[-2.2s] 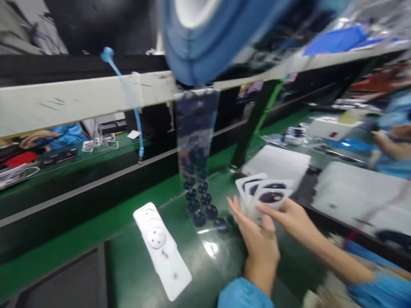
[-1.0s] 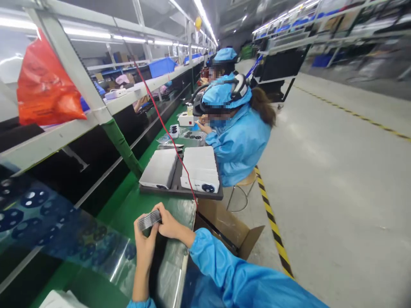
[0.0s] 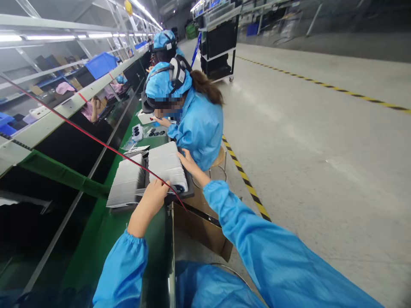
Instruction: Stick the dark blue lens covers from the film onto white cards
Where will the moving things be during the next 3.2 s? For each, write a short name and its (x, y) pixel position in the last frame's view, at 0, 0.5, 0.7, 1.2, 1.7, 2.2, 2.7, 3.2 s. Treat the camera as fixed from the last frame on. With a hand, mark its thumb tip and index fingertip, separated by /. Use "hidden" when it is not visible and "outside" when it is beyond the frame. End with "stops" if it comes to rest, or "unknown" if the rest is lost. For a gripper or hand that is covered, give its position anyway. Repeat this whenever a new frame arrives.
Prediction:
left hand: (163, 195)/(170, 188) (171, 193)/(175, 173) (173, 195)/(176, 174) (174, 193)/(178, 174) (180, 194)/(178, 175) (182, 195)/(181, 181) (184, 191)/(183, 179) (190, 196)/(188, 177)
right hand: (177, 155)/(180, 151) (167, 150)/(174, 146) (166, 144)/(167, 144) unknown

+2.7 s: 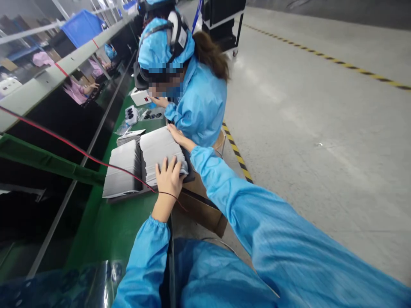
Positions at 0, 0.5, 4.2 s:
left hand: (183, 178)/(182, 165) (189, 183)/(187, 163) (146, 145)/(147, 144)
right hand: (168, 127)/(165, 130) (167, 129)/(165, 135) (173, 134)/(171, 131)

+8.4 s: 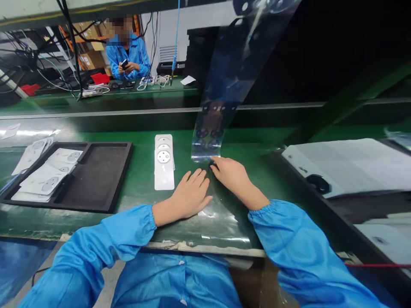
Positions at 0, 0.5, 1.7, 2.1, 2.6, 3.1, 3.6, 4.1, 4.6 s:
dark blue lens cover: (214, 165) (211, 170) (210, 175) (211, 176) (209, 166) (197, 169) stops
left hand: (211, 198)/(208, 182) (205, 193)/(201, 190) (204, 192)/(200, 176) (205, 192)/(201, 176) (206, 194)/(203, 182) (198, 173)/(194, 173) (193, 174)/(189, 175) (191, 175)/(187, 166) (187, 171)/(182, 162)
right hand: (214, 165)/(211, 161) (207, 179)/(200, 163) (204, 176)/(203, 175) (207, 174)/(206, 177) (212, 162)/(215, 167) (197, 181)/(200, 181) (200, 172)/(200, 170) (200, 170)/(203, 168) (201, 167)/(204, 168)

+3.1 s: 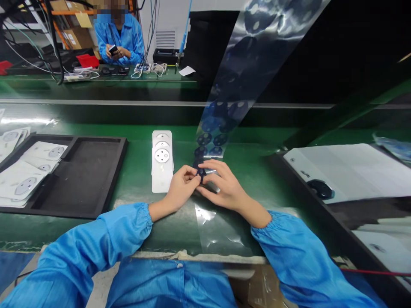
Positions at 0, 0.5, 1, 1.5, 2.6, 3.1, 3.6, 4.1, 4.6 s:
white card with camera cutout: (162, 169) (162, 169) (162, 169) (162, 169) (162, 169) (173, 235) (178, 240) stops
dark blue lens cover: (201, 173) (198, 177) (199, 174) (199, 174) (200, 177) (188, 181) (167, 210) stops
left hand: (201, 176)/(196, 176) (195, 178)/(191, 178) (193, 178)/(188, 168) (188, 174)/(183, 164) (191, 179)/(191, 167) (178, 282)/(182, 243) (173, 257)/(180, 237) stops
right hand: (200, 186)/(204, 186) (204, 176)/(203, 172) (204, 173)/(206, 170) (205, 170)/(207, 171) (204, 172)/(205, 175) (192, 179)/(194, 179) (169, 203)/(172, 206) stops

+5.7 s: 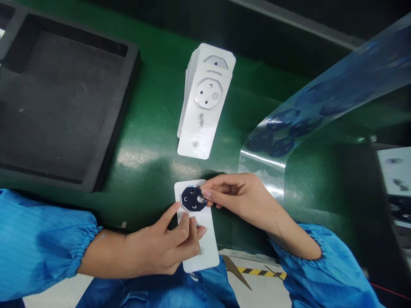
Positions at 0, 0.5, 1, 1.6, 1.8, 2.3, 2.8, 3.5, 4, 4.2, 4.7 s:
clear film strip of dark blue lens covers: (308, 111) (308, 111) (308, 111) (308, 111) (308, 111) (308, 111) (308, 111) outside (382, 38) (379, 40) (383, 39)
white card with camera cutout: (196, 226) (197, 225) (195, 225) (194, 226) (193, 225) (194, 228) (315, 182) (337, 161) stops
dark blue lens cover: (194, 198) (194, 198) (192, 198) (190, 197) (190, 195) (193, 200) (355, 145) (345, 142) stops
white card with camera cutout: (202, 117) (202, 117) (202, 117) (202, 117) (202, 117) (202, 117) (202, 117) (211, 215) (205, 211) (205, 213) (207, 213)
dark blue lens cover: hidden hidden hidden hidden hidden hidden hidden hidden (264, 134) (268, 123) (264, 132)
stack of white cards: (204, 98) (204, 98) (204, 98) (204, 98) (204, 98) (204, 98) (204, 98) (209, 121) (201, 117) stops
left hand: (186, 247)/(203, 230) (186, 247)/(202, 229) (185, 246)/(203, 229) (183, 245)/(200, 229) (184, 245)/(199, 229) (187, 246)/(207, 237) (205, 231)/(226, 196) (202, 243)/(218, 222) (196, 229)/(215, 199) (198, 229)/(215, 200) (199, 222)/(213, 188)
right hand: (200, 192)/(199, 194) (201, 193)/(198, 195) (204, 192)/(199, 196) (199, 179)/(198, 180) (179, 202)/(197, 181) (187, 192)/(202, 186) (362, 129)/(353, 113) (278, 136)/(273, 114) (252, 137)/(259, 111) (260, 133)/(248, 128) (254, 133)/(271, 101)

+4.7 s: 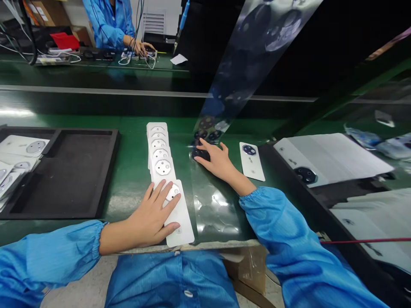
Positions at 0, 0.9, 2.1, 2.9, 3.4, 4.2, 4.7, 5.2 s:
clear film strip of dark blue lens covers: (216, 113) (214, 111) (207, 123) stops
dark blue lens cover: (201, 155) (199, 155) (167, 190) (174, 178) (172, 188) stops
left hand: (177, 225)/(180, 197) (177, 224)/(180, 197) (165, 195)/(160, 180) (164, 204)/(167, 202) (177, 241)/(179, 220) (175, 234)/(179, 217) stops
right hand: (197, 157)/(197, 139) (196, 158)/(193, 150) (174, 191)/(171, 186) (180, 176)/(181, 176) (175, 184)/(178, 186) (176, 188)/(178, 190) stops

